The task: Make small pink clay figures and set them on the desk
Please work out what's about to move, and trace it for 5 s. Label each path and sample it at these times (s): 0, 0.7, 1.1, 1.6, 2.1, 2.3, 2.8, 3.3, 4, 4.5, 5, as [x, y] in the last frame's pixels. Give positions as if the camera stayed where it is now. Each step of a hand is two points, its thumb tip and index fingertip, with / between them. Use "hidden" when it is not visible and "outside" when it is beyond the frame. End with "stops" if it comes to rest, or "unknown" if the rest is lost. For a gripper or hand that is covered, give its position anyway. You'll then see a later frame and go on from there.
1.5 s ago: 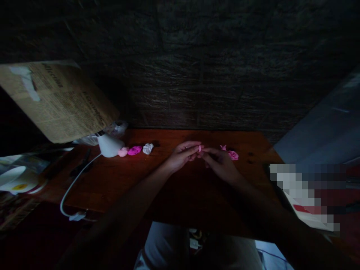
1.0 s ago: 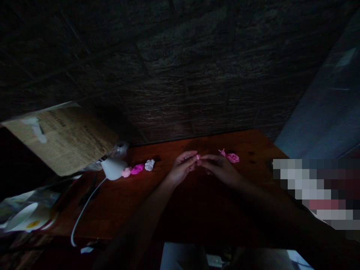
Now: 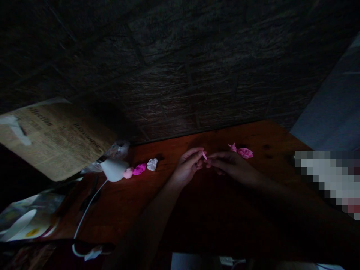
left hand: [203, 153]/[203, 150] [204, 152]/[205, 155] [206, 154]/[205, 159] [204, 153]/[206, 151] [205, 154]/[205, 156] [205, 154]/[206, 155] [207, 159]/[204, 151] [206, 157]/[205, 149] [203, 151]/[208, 151] stops

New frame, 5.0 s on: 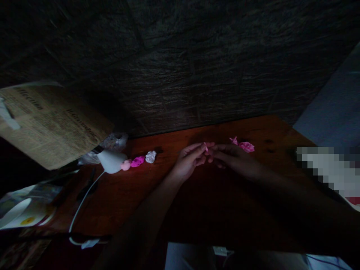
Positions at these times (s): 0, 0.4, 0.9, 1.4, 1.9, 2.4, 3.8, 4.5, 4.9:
thin pink clay roll: [206, 147] [205, 148] [204, 147] [205, 147] [204, 147] [205, 146] [206, 149] [203, 166] [204, 167]
pink clay lump: hidden hidden hidden hidden hidden hidden hidden [193, 148] [203, 149]
left hand: [206, 145]/[211, 145] [207, 146]/[209, 147] [209, 148]/[211, 151] [206, 145]/[211, 146] [204, 142]/[212, 144] [204, 144]/[204, 142] [206, 147]/[205, 145] [197, 151]/[198, 145] [207, 155]/[206, 145]
right hand: [206, 152]/[203, 158] [206, 153]/[205, 160] [206, 154]/[203, 161] [205, 154]/[205, 161] [205, 154]/[205, 160] [207, 150]/[206, 157] [207, 150]/[207, 158] [208, 166]/[207, 171] [209, 151]/[206, 153]

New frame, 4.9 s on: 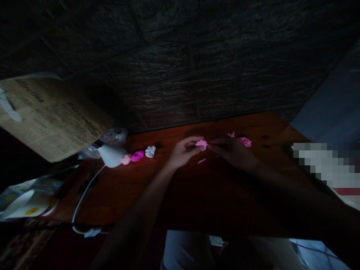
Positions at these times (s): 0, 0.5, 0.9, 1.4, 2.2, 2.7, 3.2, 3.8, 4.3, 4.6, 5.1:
pink clay lump: [201, 144] [203, 145] [201, 147] [194, 144] hidden hidden hidden hidden [194, 145] [194, 145] hidden
tiny pink clay bit: hidden hidden hidden [211, 146] [207, 149] [207, 147] [207, 146] [201, 142] [195, 135] [196, 138] [200, 140]
left hand: [205, 149]/[205, 140] [206, 152]/[206, 141] [203, 151]/[199, 142] [197, 145]/[196, 143] [205, 148]/[210, 145] [213, 154]/[212, 146] [207, 149]/[210, 146] [201, 143]/[205, 139] [195, 137]/[195, 134] [196, 138]/[196, 137] [203, 143]/[200, 146]
right hand: [207, 146]/[204, 148] [208, 147]/[204, 149] [212, 144]/[209, 146] [205, 145]/[209, 149] [204, 150]/[206, 155] [204, 149]/[208, 155] [205, 145]/[203, 152] [203, 148]/[203, 156] [197, 159]/[200, 168] [197, 160]/[202, 169] [198, 156]/[202, 167]

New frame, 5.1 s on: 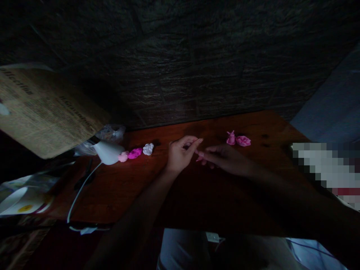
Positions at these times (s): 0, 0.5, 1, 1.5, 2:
tiny pink clay bit: [199, 138] [202, 141] [206, 142] stops
left hand: [202, 141]/[199, 144] [202, 139]/[203, 143] [204, 143]/[210, 139] [204, 141]/[207, 142] [206, 143]/[210, 139]
right hand: [197, 154]/[201, 165] [203, 143]/[202, 149] [205, 143]/[205, 145] stops

